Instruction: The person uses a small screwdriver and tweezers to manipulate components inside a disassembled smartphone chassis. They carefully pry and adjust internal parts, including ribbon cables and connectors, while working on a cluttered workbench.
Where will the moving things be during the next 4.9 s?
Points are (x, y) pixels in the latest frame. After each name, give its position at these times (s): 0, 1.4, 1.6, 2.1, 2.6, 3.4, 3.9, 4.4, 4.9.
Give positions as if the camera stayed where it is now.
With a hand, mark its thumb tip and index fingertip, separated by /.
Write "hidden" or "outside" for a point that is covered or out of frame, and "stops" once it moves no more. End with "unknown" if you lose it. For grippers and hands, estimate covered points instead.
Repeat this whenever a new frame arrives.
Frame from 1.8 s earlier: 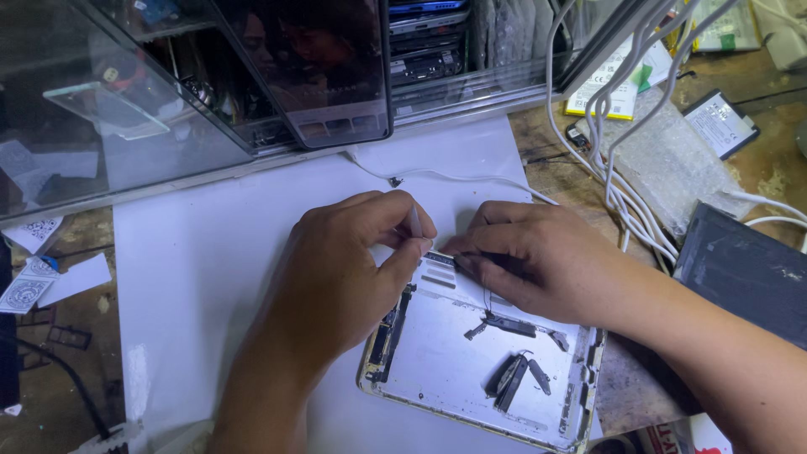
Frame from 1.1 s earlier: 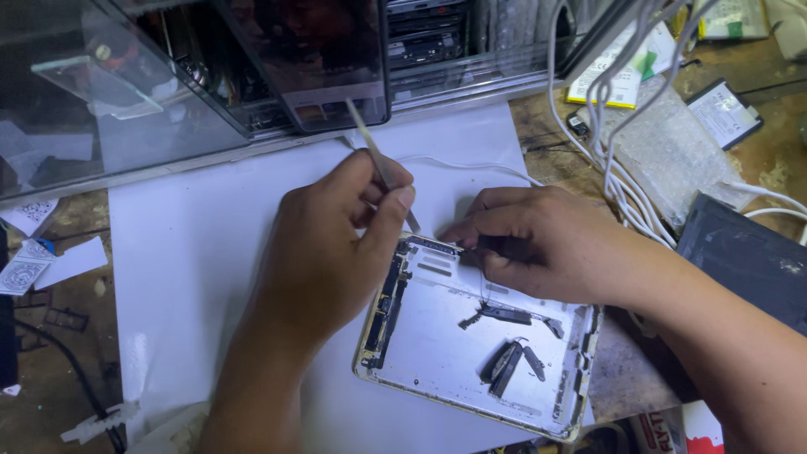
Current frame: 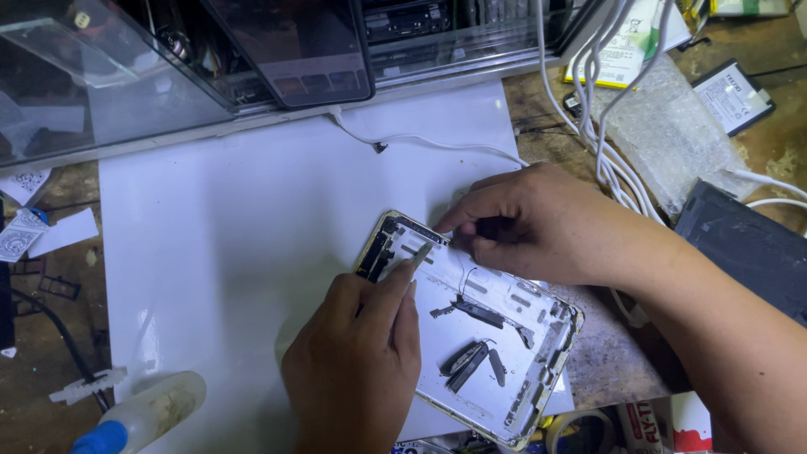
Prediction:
metal tweezers: (409, 272) (412, 268) (412, 270) (410, 268) (384, 274) (417, 262) (418, 257) stops
silver device chassis: (464, 330) (458, 332) (459, 332) (457, 330) (452, 333) (452, 333) (451, 334) (439, 334) (440, 335)
left hand: (410, 293)/(404, 266) (411, 295)/(406, 271) (411, 295)/(403, 271) (410, 295)/(404, 271) (389, 281)/(380, 257) (404, 313)/(405, 262) (410, 308)/(411, 257) (409, 302)/(409, 261) (410, 299)/(410, 262)

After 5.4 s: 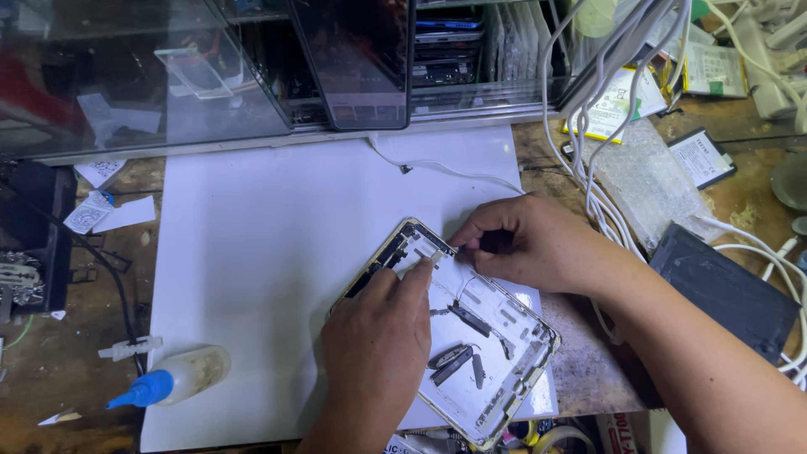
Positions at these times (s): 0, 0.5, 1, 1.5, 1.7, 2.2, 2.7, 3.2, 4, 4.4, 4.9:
metal tweezers: (434, 260) (437, 259) (439, 258) (437, 256) (440, 255) (339, 309) (330, 295) (335, 294) (331, 283) stops
left hand: (424, 290)/(426, 265) (428, 291)/(428, 264) (431, 300)/(432, 264) (428, 293)/(428, 260) (432, 286)/(434, 260) (353, 301)/(345, 281) (342, 292)/(335, 275) (343, 295)/(338, 275) (339, 294)/(334, 273) (335, 295)/(332, 274) (332, 293)/(334, 275)
right hand: (476, 268)/(458, 250) (478, 268)/(458, 250) (475, 264)/(453, 247) (477, 266)/(451, 246) (477, 266)/(453, 246) (461, 262)/(458, 244) (458, 259)/(454, 238) (455, 257)/(453, 246) (446, 257)/(451, 244) stops

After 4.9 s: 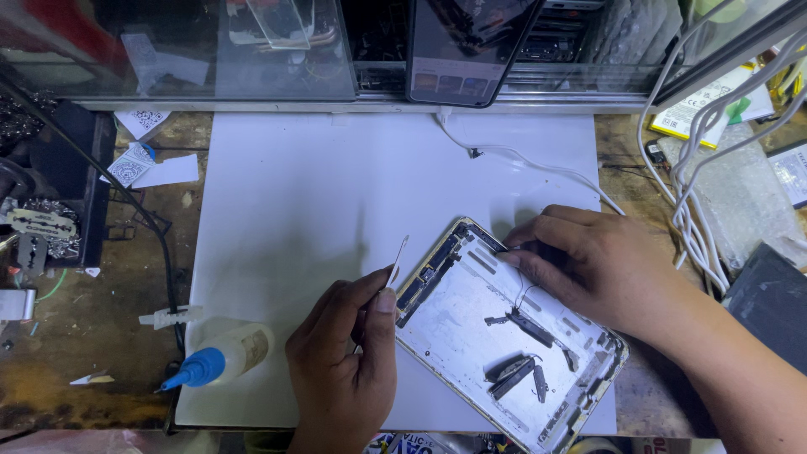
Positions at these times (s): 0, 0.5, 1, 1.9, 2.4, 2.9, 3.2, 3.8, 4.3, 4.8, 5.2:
metal tweezers: (388, 284) (390, 286) (460, 308) (466, 350) stops
silver device chassis: (504, 337) (503, 337) (507, 342) (506, 333) (508, 343) (514, 341) (513, 341) (521, 342) (518, 335) (511, 337) (512, 336)
plastic bottle with blue nozzle: (227, 356) (227, 356) (227, 356) (227, 356) (227, 356) (227, 356) (227, 356) (227, 356) (225, 334) (231, 118) (241, 116)
orange and yellow screwdriver: hidden hidden hidden outside hidden hidden hidden hidden (191, 373) (210, 145) (334, 224)
left hand: (386, 294)/(387, 273) (388, 294)/(387, 276) (451, 330)/(441, 312) outside outside/(441, 453) (436, 427)/(438, 400) (434, 421)/(432, 390) (290, 423)/(263, 405) (269, 336)/(221, 301) (281, 139)/(223, 122) (399, 185)/(387, 191)
right hand: (510, 265)/(510, 246) (513, 266)/(511, 250) (516, 271)/(510, 251) (519, 265)/(514, 245) (527, 263)/(515, 242) (525, 259)/(517, 243) (523, 259)/(516, 241) (510, 264)/(510, 235) (512, 261)/(513, 233) (517, 254)/(505, 234) (515, 247)/(510, 234)

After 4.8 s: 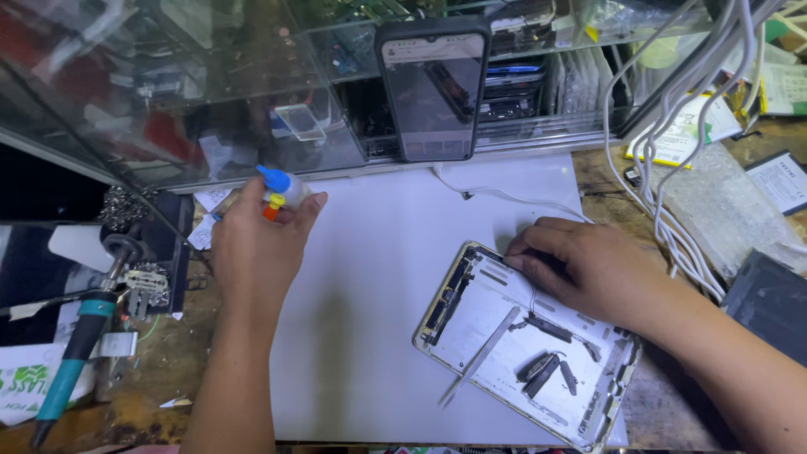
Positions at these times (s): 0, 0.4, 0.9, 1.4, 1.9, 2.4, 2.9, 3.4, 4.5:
silver device chassis: (527, 347) (525, 344) (543, 327) (546, 307) (549, 306) (545, 310) stops
orange and yellow screwdriver: (274, 207) (353, 243) (450, 215) (464, 229) (468, 231) (474, 251) (475, 248) (483, 252) (467, 233)
left hand: (323, 198)/(282, 191) (402, 217)/(395, 223) (460, 246)/(430, 198) (480, 254)/(448, 220) (481, 259)/(450, 219) (491, 269)/(475, 241) (483, 269)/(456, 235) (482, 269)/(463, 240) (483, 257)/(452, 220)
right hand: (521, 271)/(511, 256) (517, 265)/(515, 255) (539, 269)/(525, 228) (528, 281)/(500, 258) (525, 277)/(499, 256) (526, 282)/(499, 258) stops

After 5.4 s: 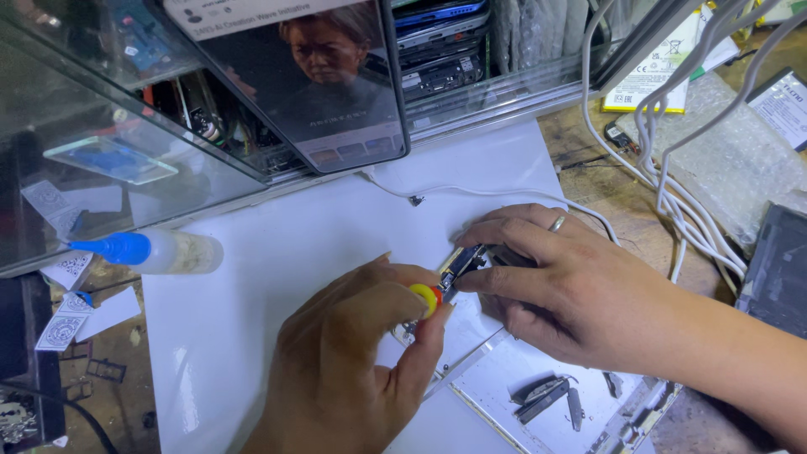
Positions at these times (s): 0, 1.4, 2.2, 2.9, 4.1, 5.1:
orange and yellow screwdriver: (427, 299) (434, 309) (423, 289) (413, 291) (404, 294) (417, 296)
left hand: (447, 313)/(406, 294) (453, 322)/(414, 314) (449, 308)/(399, 276) (449, 314)/(371, 278) (434, 309)/(375, 289) (442, 310)/(391, 289)
right hand: (502, 312)/(465, 288) (505, 317)/(468, 288) (498, 317)/(463, 284) (484, 343)/(460, 285) (500, 287)/(486, 255) (501, 288)/(484, 254)

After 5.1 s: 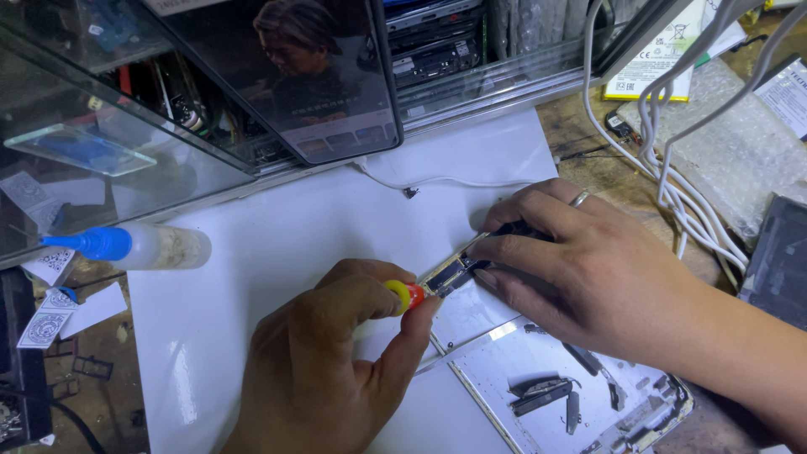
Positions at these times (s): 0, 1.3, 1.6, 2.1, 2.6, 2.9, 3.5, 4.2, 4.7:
orange and yellow screwdriver: (406, 296) (392, 319) (409, 328) (404, 330) (407, 328) (405, 318) (374, 301) (382, 304) (388, 303)
left hand: (433, 311)/(378, 289) (436, 338)/(366, 318) (423, 334)/(370, 330) (425, 334)/(370, 342) (426, 340)/(376, 321) (429, 324)/(373, 305) (412, 308)/(335, 286) (417, 307)/(349, 287) (418, 310)/(355, 287)
right hand: (495, 288)/(478, 252) (513, 267)/(478, 223) (530, 233)/(495, 208) (528, 219)/(496, 202) (521, 209)/(490, 199) (519, 212)/(490, 198) (499, 253)/(481, 223) stops

